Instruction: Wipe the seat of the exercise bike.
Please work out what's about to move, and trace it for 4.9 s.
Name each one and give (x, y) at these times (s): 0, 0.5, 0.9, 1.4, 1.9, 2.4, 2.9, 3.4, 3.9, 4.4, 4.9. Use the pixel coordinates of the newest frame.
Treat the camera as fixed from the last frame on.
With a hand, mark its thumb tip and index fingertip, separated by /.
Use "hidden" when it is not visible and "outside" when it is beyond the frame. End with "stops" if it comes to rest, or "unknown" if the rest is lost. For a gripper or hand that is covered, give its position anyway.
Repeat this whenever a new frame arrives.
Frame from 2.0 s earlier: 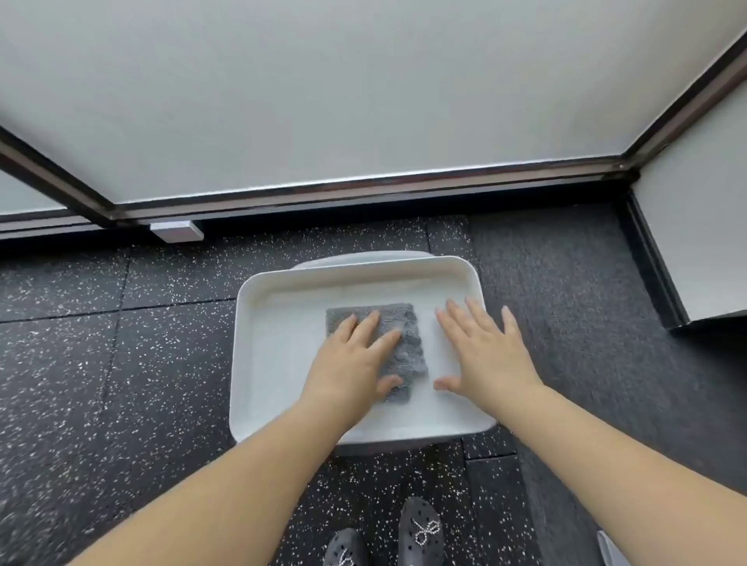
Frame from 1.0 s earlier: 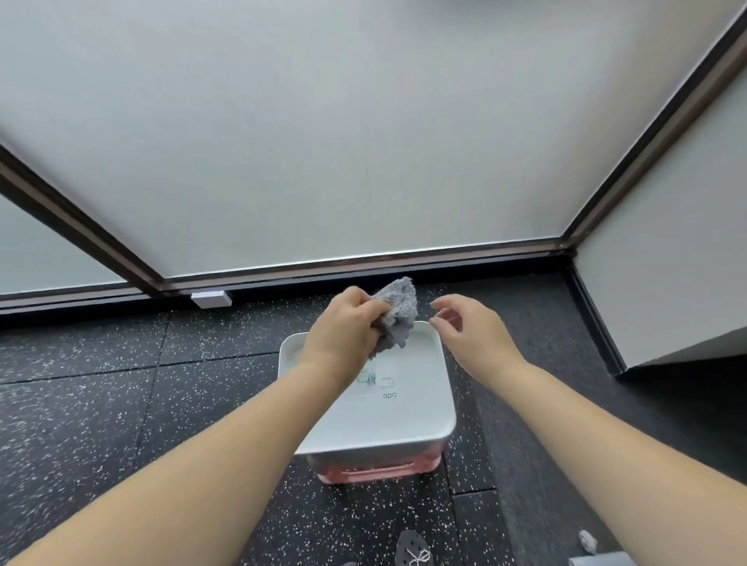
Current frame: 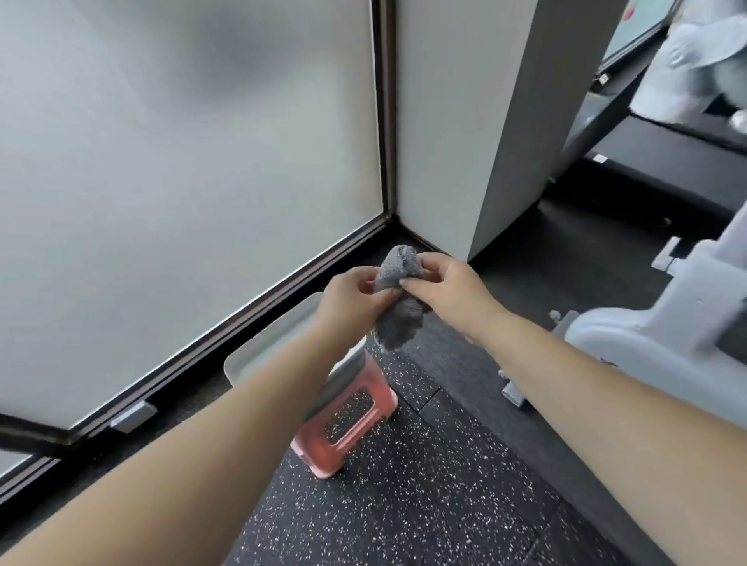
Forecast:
gray cleaning cloth: (398, 298) (600, 417) outside outside outside outside outside outside outside outside outside
left hand: (401, 292)/(397, 284) (595, 400)/(580, 376) outside outside outside outside outside outside outside outside outside
right hand: (399, 282)/(393, 269) (721, 474)/(710, 433) outside outside unknown

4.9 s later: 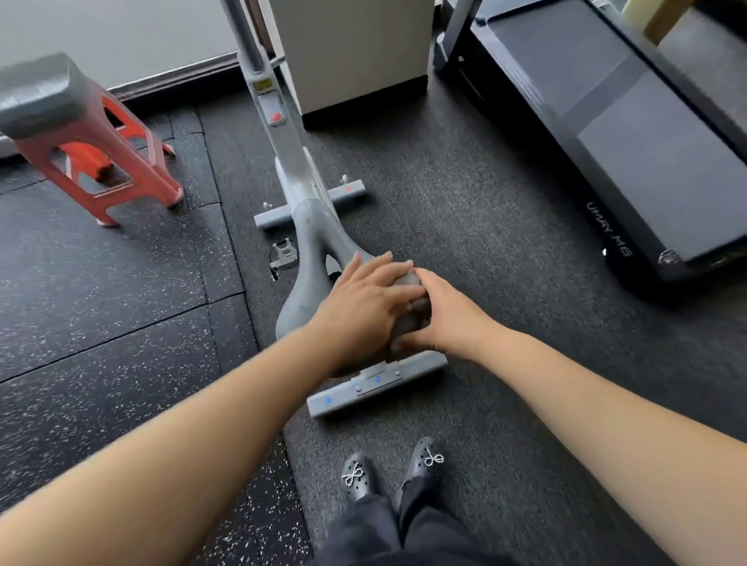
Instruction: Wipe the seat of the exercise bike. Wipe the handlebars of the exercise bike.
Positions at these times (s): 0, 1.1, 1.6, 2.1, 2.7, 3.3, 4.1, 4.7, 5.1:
gray cleaning cloth: (406, 294) (326, 281) (331, 237) (340, 193) (355, 223) (334, 296) (413, 193) (567, 111) (545, 39)
left hand: (407, 299)/(426, 279) (329, 301)/(312, 264) (355, 250)/(354, 218) (328, 184)/(336, 189) (349, 218)/(353, 209) (352, 322)/(352, 287) (401, 226)/(400, 166) (541, 112)/(542, 95) (531, 8)/(520, 6)
right hand: (388, 351)/(400, 275) (384, 255)/(379, 260) (384, 256)/(380, 255) (392, 259)/(392, 246) (397, 255)/(408, 240) (394, 259)/(386, 261) (396, 185)/(402, 183) (572, 88)/(589, 71) (561, 15)/(575, 0)

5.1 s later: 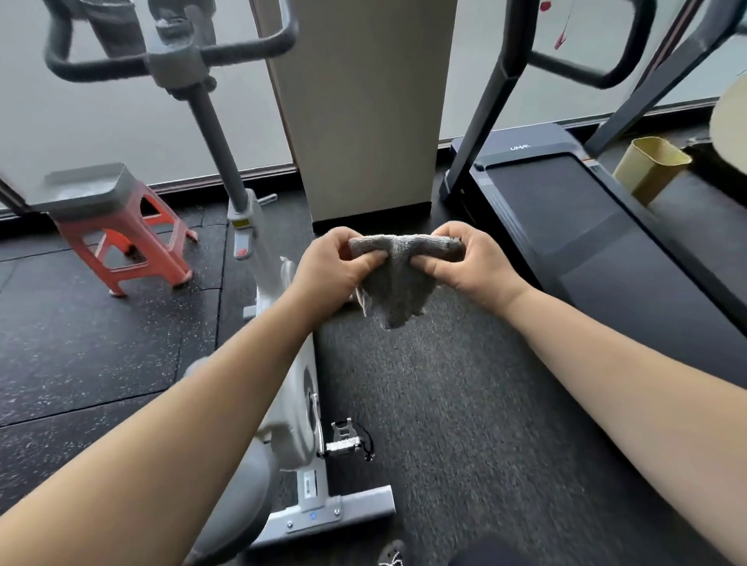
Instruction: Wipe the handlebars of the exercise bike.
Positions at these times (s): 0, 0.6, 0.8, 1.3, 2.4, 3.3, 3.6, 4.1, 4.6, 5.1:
gray cleaning cloth: (397, 278) (410, 158) (403, 123) (328, 77) outside outside outside (282, 13) outside outside
left hand: (384, 253)/(372, 251) (397, 146)/(376, 138) (392, 127)/(375, 82) (317, 69)/(307, 50) outside outside outside outside/(277, 14) outside/(284, 8) (292, 0)/(291, 10)
right hand: (410, 262)/(425, 251) (426, 154)/(423, 146) (414, 121)/(410, 112) (335, 70)/(331, 58) outside outside outside outside outside outside

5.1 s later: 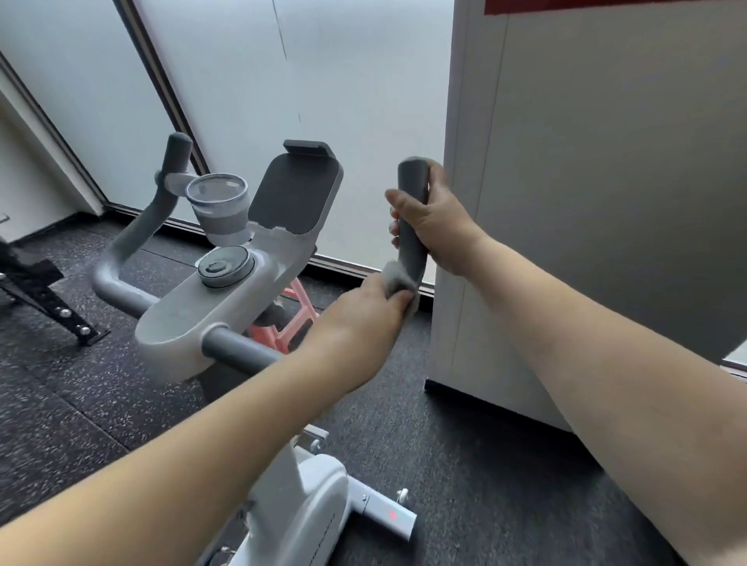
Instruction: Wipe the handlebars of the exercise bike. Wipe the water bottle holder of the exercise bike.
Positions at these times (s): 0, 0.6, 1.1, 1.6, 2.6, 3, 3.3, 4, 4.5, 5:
gray cleaning cloth: (398, 281) (385, 328) (366, 357) (327, 372) (303, 377) (296, 362) (263, 361) (146, 264) (155, 272) (170, 286)
left hand: (405, 290)/(404, 294) (382, 319)/(396, 282) (361, 372)/(378, 311) (311, 376)/(347, 333) (287, 375)/(306, 355) (348, 373)/(343, 355) (248, 353)/(267, 335) (115, 245)/(150, 249) (143, 261)/(164, 267) (180, 280)/(181, 264)
right hand: (387, 193)/(402, 171) (391, 237)/(418, 176) (398, 222)/(409, 187) (392, 251)/(411, 217) (362, 318)/(366, 309) (365, 330)/(361, 318) (357, 337)/(363, 318) (340, 301)/(327, 293) (214, 289)/(231, 234) (227, 287)/(239, 230)

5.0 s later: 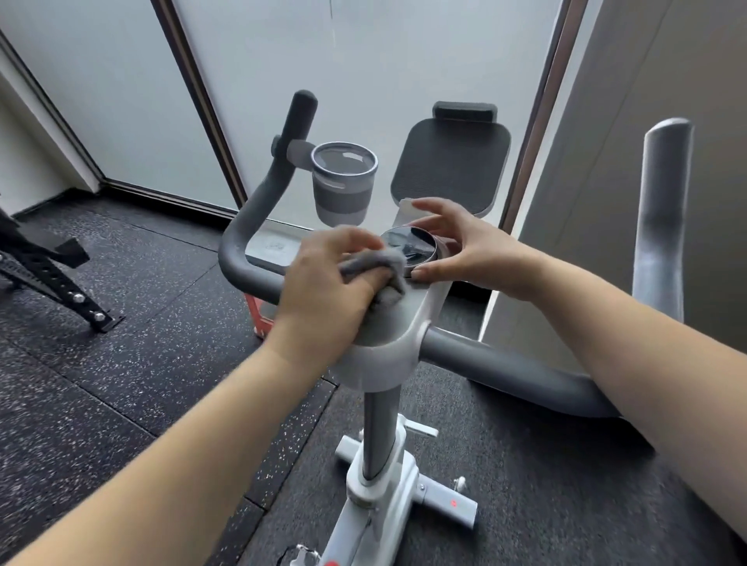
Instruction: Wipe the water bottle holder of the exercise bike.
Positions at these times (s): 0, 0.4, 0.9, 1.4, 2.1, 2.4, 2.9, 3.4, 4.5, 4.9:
gray cleaning cloth: (378, 277) (340, 284) (428, 260) (388, 250) (375, 241) (422, 255) (421, 253) (308, 258) (278, 262) (241, 213)
left hand: (392, 269)/(391, 249) (337, 264)/(346, 253) (431, 254)/(450, 233) (384, 243)/(400, 232) (375, 226)/(393, 215) (417, 246)/(443, 248) (413, 240)/(445, 245) (306, 246)/(328, 231) (275, 243)/(287, 240) (234, 202)/(241, 192)
right hand: (414, 277)/(411, 208) (414, 279)/(408, 207) (422, 281)/(426, 182) (413, 279)/(423, 180) (410, 280)/(421, 178) (418, 282)/(418, 181) (417, 279)/(420, 176) (423, 235)/(423, 181) (326, 188)/(345, 131) (328, 187)/(343, 138)

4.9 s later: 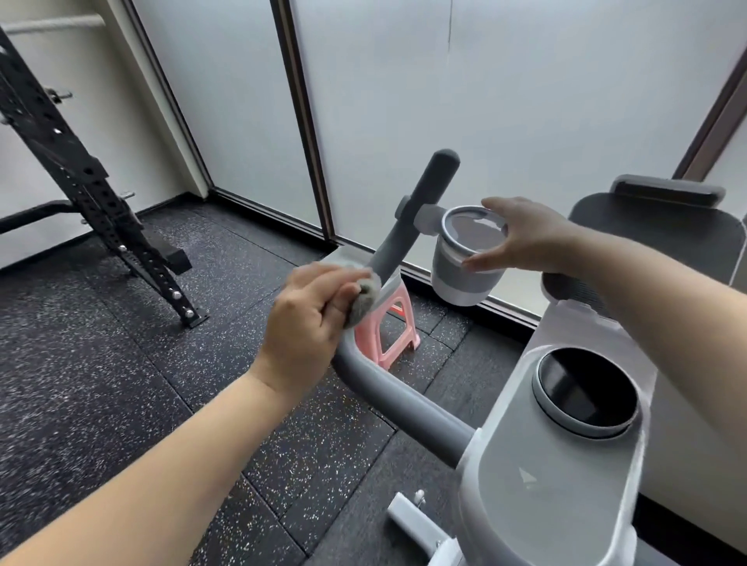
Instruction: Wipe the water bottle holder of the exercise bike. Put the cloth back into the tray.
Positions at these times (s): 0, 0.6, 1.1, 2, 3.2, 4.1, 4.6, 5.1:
gray cleaning cloth: (362, 296) (412, 213) (437, 174) (449, 173) (395, 263) (558, 403) hidden hidden
left hand: (357, 286)/(365, 269) (411, 212)/(396, 169) (438, 186)/(418, 132) (478, 139)/(456, 160) (399, 258)/(372, 218) (628, 387)/(608, 252) unknown
right hand: (460, 265)/(479, 203) (459, 268)/(475, 199) (459, 270)/(473, 203) (460, 271)/(474, 204) (461, 270)/(475, 206) (589, 358)/(597, 349) unknown

